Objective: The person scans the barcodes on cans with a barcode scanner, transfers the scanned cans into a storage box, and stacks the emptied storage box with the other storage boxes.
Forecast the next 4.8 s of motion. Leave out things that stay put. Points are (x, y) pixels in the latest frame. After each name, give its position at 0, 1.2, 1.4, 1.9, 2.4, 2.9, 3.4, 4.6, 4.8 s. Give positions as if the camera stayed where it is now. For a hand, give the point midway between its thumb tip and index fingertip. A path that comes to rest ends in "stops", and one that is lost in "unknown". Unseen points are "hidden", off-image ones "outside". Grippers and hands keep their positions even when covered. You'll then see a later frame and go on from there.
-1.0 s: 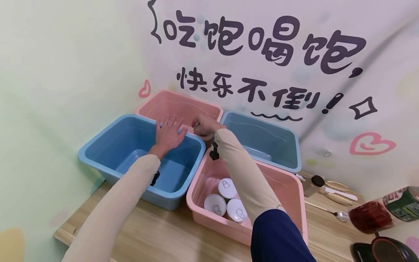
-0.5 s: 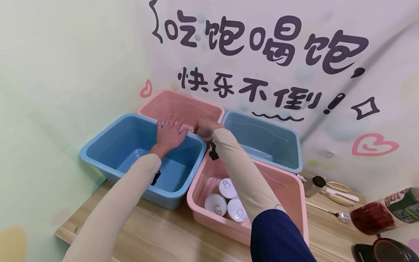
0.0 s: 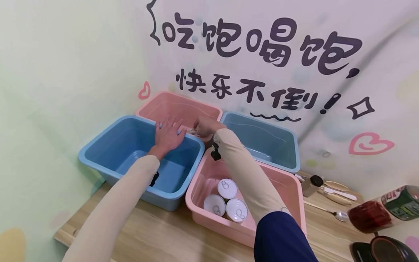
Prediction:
green-label can with white pull-tab lid: (236, 211) (236, 211) (236, 211) (236, 211) (236, 209) (236, 208) (237, 207) (251, 203) (256, 198)
right hand: (196, 130) (228, 159) (231, 171) (233, 204) (230, 210) (231, 209) (235, 209) (247, 203) (256, 200)

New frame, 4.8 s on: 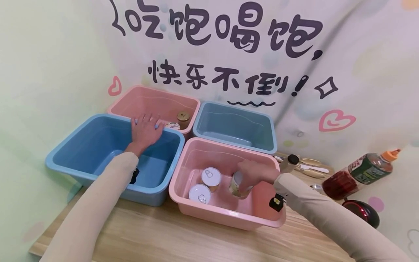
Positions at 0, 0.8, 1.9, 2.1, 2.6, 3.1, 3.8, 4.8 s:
green-label can with white pull-tab lid: (238, 184) (275, 165) (321, 185) (327, 193) (334, 204) (338, 205) (326, 184) (271, 134)
left hand: (160, 118) (160, 118) (161, 118) (160, 118) (160, 118) (162, 117) (188, 126) (191, 131)
right hand: (236, 186) (271, 167) (318, 186) (323, 193) (331, 202) (334, 203) (323, 182) (268, 130)

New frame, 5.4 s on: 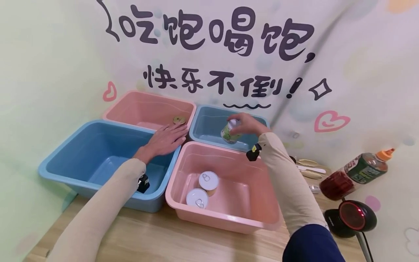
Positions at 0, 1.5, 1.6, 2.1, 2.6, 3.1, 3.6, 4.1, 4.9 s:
green-label can with white pull-tab lid: (231, 131) (210, 137) (210, 137) (208, 138) (208, 139) hidden hidden hidden hidden
right hand: (228, 127) (206, 137) (206, 137) (205, 137) (203, 140) (209, 132) (213, 137) (205, 172) (204, 185)

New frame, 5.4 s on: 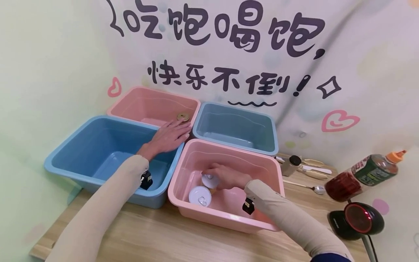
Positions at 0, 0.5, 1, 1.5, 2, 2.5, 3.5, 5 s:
yellow-label can with white pull-tab lid: (210, 181) (210, 181) (214, 181) (214, 183) (216, 180) (216, 183) (217, 185) (245, 169)
right hand: (207, 183) (207, 182) (211, 183) (211, 185) (214, 182) (214, 185) (213, 188) (241, 170)

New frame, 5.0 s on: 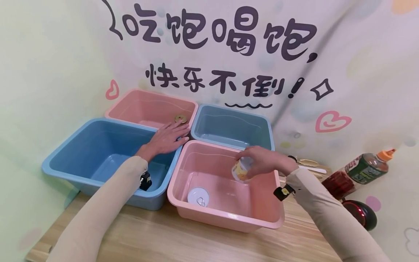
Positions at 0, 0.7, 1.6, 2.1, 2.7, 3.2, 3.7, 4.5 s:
yellow-label can with white pull-tab lid: (242, 169) (284, 160) (323, 193) (332, 200) (332, 199) (332, 199) (333, 199) (338, 200)
right hand: (238, 170) (279, 162) (319, 194) (328, 200) (328, 199) (330, 196) (331, 195) (338, 200)

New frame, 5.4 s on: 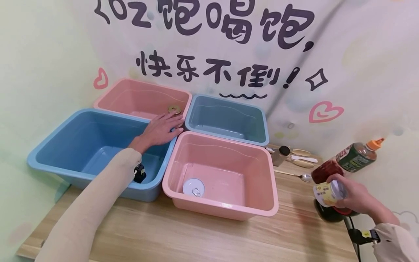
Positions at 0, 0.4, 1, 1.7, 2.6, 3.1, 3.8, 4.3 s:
yellow-label can with white pull-tab lid: (330, 193) (327, 194) (324, 182) (306, 153) (253, 127) (236, 130) (224, 131) (219, 131)
right hand: (331, 193) (327, 195) (322, 181) (302, 150) (249, 125) (233, 131) (220, 133) (214, 132)

